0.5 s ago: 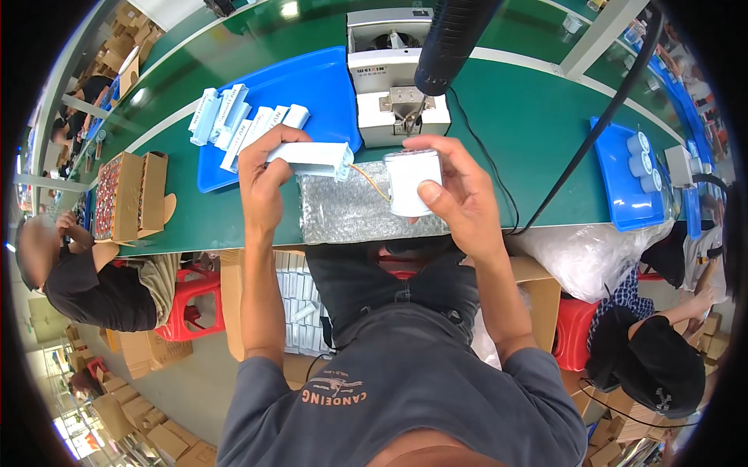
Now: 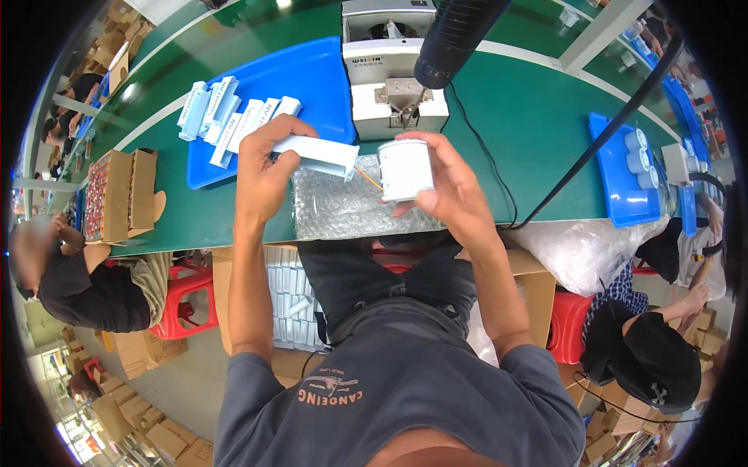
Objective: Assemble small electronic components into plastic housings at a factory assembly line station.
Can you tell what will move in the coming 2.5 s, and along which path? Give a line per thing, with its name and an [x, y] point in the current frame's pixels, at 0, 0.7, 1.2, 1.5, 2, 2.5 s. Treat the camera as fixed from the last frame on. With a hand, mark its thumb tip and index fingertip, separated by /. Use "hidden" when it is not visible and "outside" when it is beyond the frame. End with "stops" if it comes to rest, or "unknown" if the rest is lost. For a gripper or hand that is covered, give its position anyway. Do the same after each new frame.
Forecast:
light blue rectangular fan handle: [317, 154] [377, 146] [442, 151] [451, 162] [453, 172] [433, 157]
pale cylindrical fan motor housing: [406, 169] [411, 177] [427, 188] [420, 179] [423, 185] [407, 181]
left hand: [293, 157]/[311, 143] [369, 140]/[383, 122] [426, 170]/[441, 115] [444, 205]/[436, 151] [445, 207]/[441, 161] [427, 182]/[414, 154]
right hand: [408, 187]/[404, 143] [417, 205]/[434, 155] [426, 176]/[439, 146] [440, 177]/[454, 147] [447, 184]/[460, 154] [421, 199]/[427, 186]

